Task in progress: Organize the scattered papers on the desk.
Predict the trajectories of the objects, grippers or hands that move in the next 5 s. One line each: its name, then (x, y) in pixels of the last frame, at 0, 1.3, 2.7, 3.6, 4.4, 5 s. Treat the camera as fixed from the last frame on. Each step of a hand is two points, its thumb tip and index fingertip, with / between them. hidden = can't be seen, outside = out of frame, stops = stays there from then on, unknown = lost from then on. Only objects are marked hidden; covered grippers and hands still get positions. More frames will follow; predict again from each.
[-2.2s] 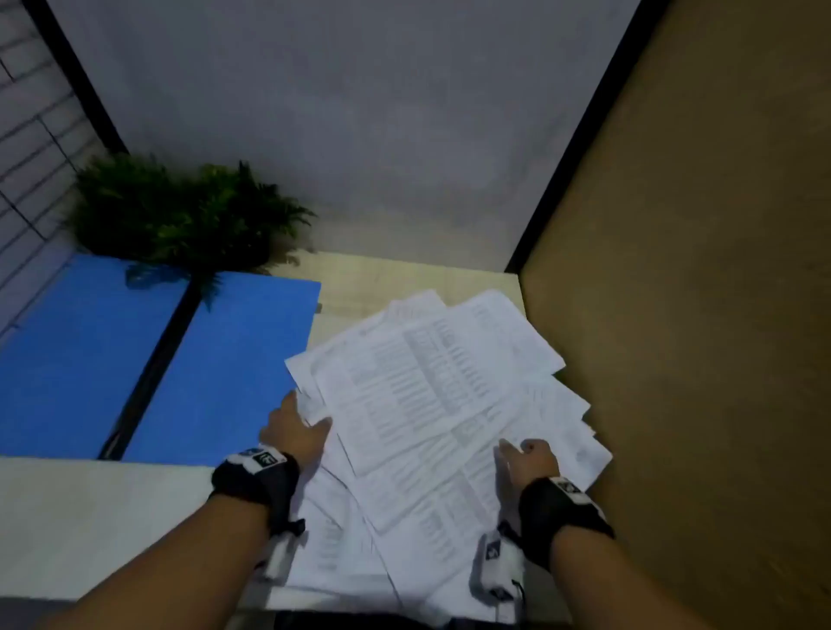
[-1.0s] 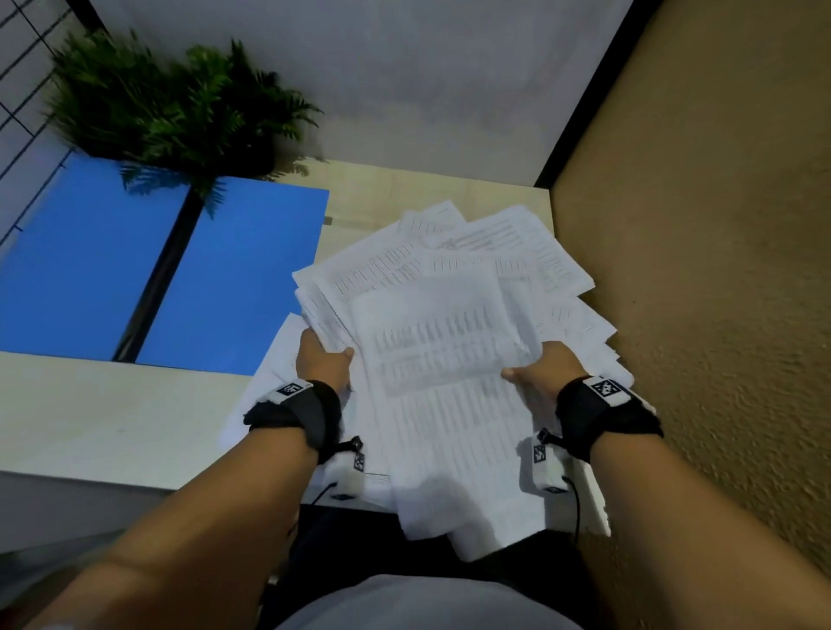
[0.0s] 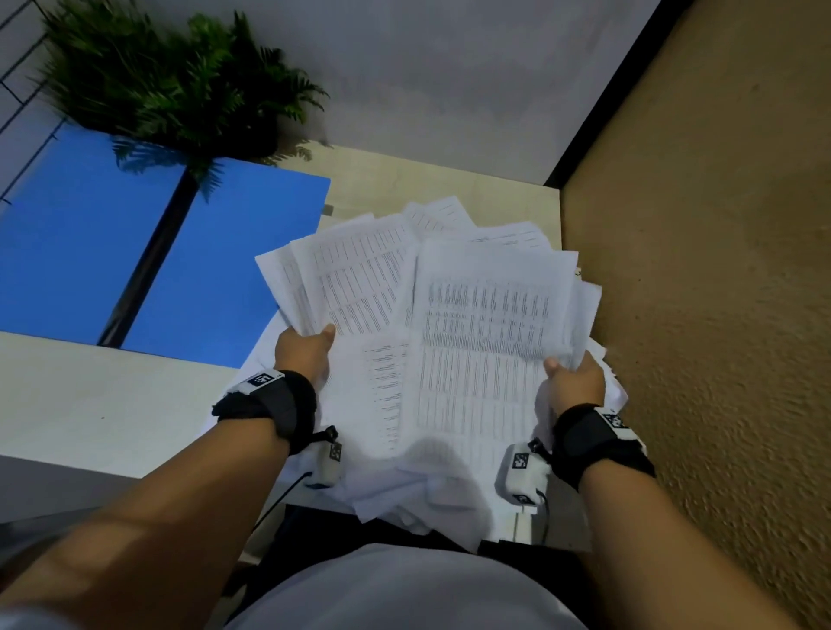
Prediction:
stack of printed white papers: (435, 357) (434, 361) (374, 356) (383, 386) (412, 372) (394, 388)
left hand: (335, 322)/(323, 323) (369, 326)/(376, 330) (325, 355)/(293, 345) (334, 361)/(314, 305) (331, 340)/(315, 298) (344, 365)/(342, 346)
right hand: (553, 360)/(561, 342) (551, 319)/(554, 314) (500, 351)/(534, 350) (473, 320)/(488, 329) (482, 349)/(498, 363) (501, 325)/(510, 321)

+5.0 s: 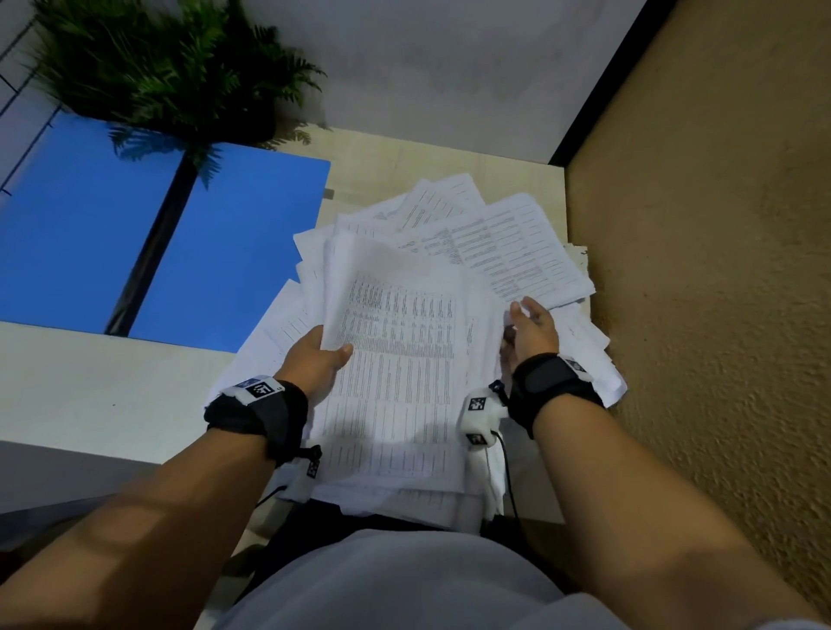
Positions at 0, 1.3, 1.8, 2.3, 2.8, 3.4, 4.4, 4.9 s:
left hand: (350, 348)/(347, 330) (343, 360)/(328, 349) (333, 375)/(327, 361) (333, 376)/(331, 356) (335, 379)/(337, 356) (338, 371)/(336, 348) (354, 363)/(345, 344) (344, 360)/(340, 337)
right hand: (507, 306)/(516, 301) (476, 368)/(470, 297) (538, 363)/(587, 351) (535, 359)/(589, 331) (508, 348)/(579, 356) (628, 320)/(638, 303) (548, 323)/(558, 307) (536, 281)/(514, 269)

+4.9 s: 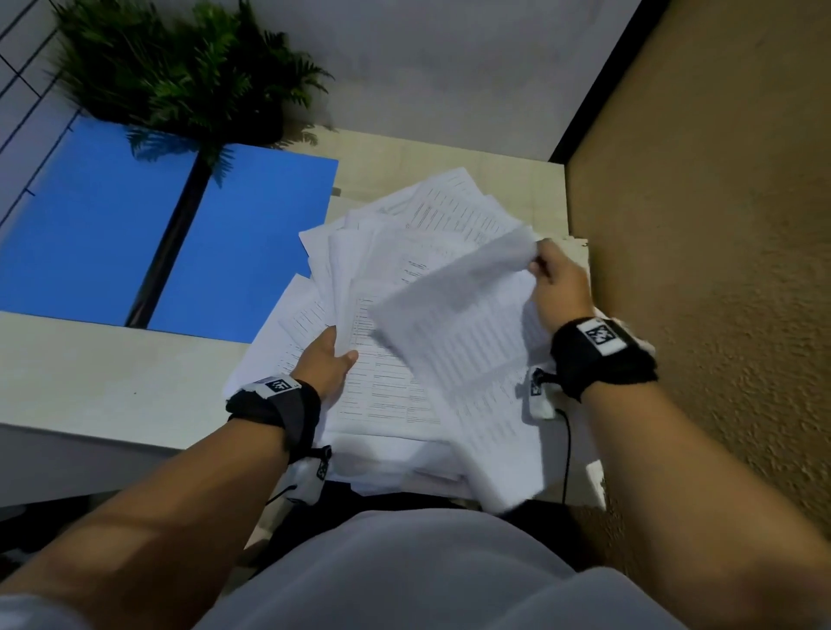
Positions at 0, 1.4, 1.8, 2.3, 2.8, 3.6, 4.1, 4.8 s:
stack of printed white papers: (396, 351) (424, 372) (400, 363) (409, 304) (423, 313) (452, 365) (483, 353) (455, 379)
left hand: (355, 349)/(350, 327) (368, 311)/(347, 326) (349, 347)/(338, 331) (359, 276)/(352, 268) (380, 299)/(366, 268) (420, 344)/(407, 326) (353, 335)/(336, 337) (375, 317)/(376, 326)
right hand: (539, 269)/(518, 258) (491, 318)/(496, 315) (499, 318)/(513, 307) (523, 319)/(532, 320) (546, 330)/(542, 339) (504, 334)/(520, 333) (527, 354)/(536, 360) (521, 361)/(539, 356)

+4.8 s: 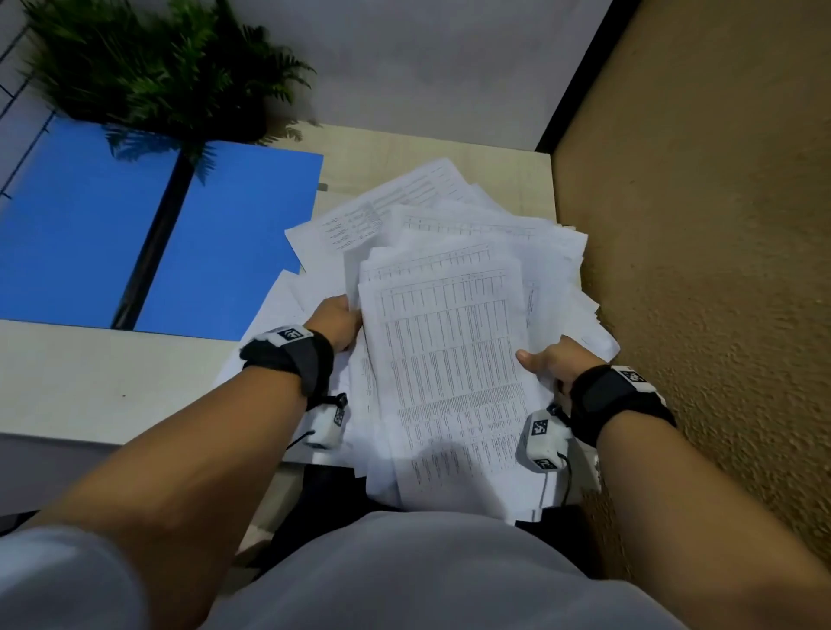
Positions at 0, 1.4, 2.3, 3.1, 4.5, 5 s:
stack of printed white papers: (448, 370) (451, 365) (438, 349) (387, 331) (398, 347) (401, 353)
single printed white sheet: hidden hidden hidden hidden (491, 169) (495, 186)
left hand: (366, 310)/(367, 319) (353, 275)/(360, 282) (362, 252)/(376, 267) (341, 322)/(326, 315) (358, 355)/(343, 335) (356, 360)/(345, 335)
right hand: (513, 349)/(531, 344) (516, 322)/(529, 324) (509, 290)/(516, 300) (480, 340)/(489, 327) (606, 293)/(599, 287) (756, 255)/(748, 253)

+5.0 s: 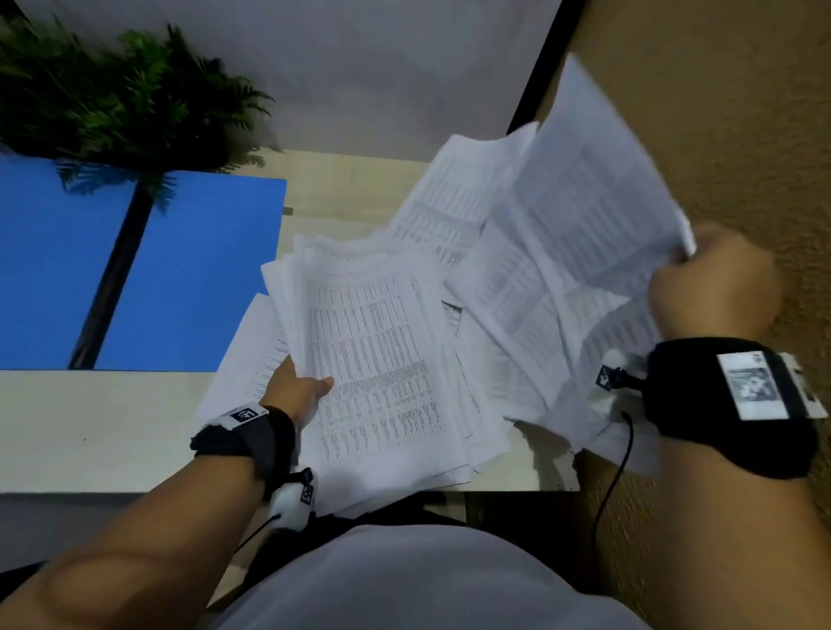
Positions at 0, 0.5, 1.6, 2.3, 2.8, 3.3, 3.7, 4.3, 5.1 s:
stack of printed white papers: (377, 370) (375, 382) (399, 376) (386, 379) (385, 380) (388, 412) (376, 378) (355, 385) (367, 378)
single printed white sheet: (454, 201) (454, 201) (454, 201) (454, 201) (476, 220) (400, 237) (368, 371) (350, 391) (358, 379)
left hand: (332, 381)/(319, 357) (337, 368)/(312, 344) (304, 352)/(309, 349) (333, 385)/(300, 334) (321, 378)/(307, 362) (302, 329)/(305, 344) (332, 376)/(319, 360) (327, 380)/(290, 368) (307, 378)/(290, 368)
right hand: (690, 255)/(684, 254) (666, 236)/(668, 212) (477, 341)/(469, 343) (482, 282)/(500, 289) (506, 274)/(505, 265) (494, 324)/(490, 329) (442, 401)/(466, 402) (465, 324)/(519, 280) (558, 271)/(556, 268)

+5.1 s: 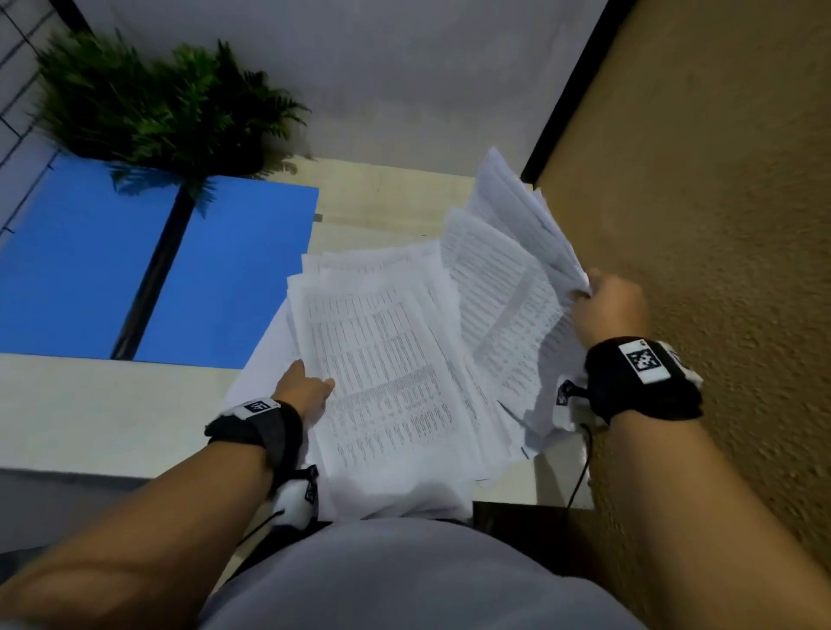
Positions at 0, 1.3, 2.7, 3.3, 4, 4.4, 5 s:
stack of printed white papers: (387, 383) (407, 361) (400, 356) (394, 375) (414, 380) (413, 376) (338, 370)
left hand: (329, 380)/(314, 369) (334, 335)/(329, 344) (333, 341)/(344, 341) (333, 319)/(333, 329) (342, 344)/(346, 358) (390, 361)/(360, 335) (294, 390)/(282, 372)
right hand: (582, 290)/(579, 286) (496, 363)/(513, 354) (493, 328)/(505, 327) (434, 353)/(452, 342) (485, 343)/(495, 331) (478, 368)/(487, 333) (475, 339)/(509, 326)

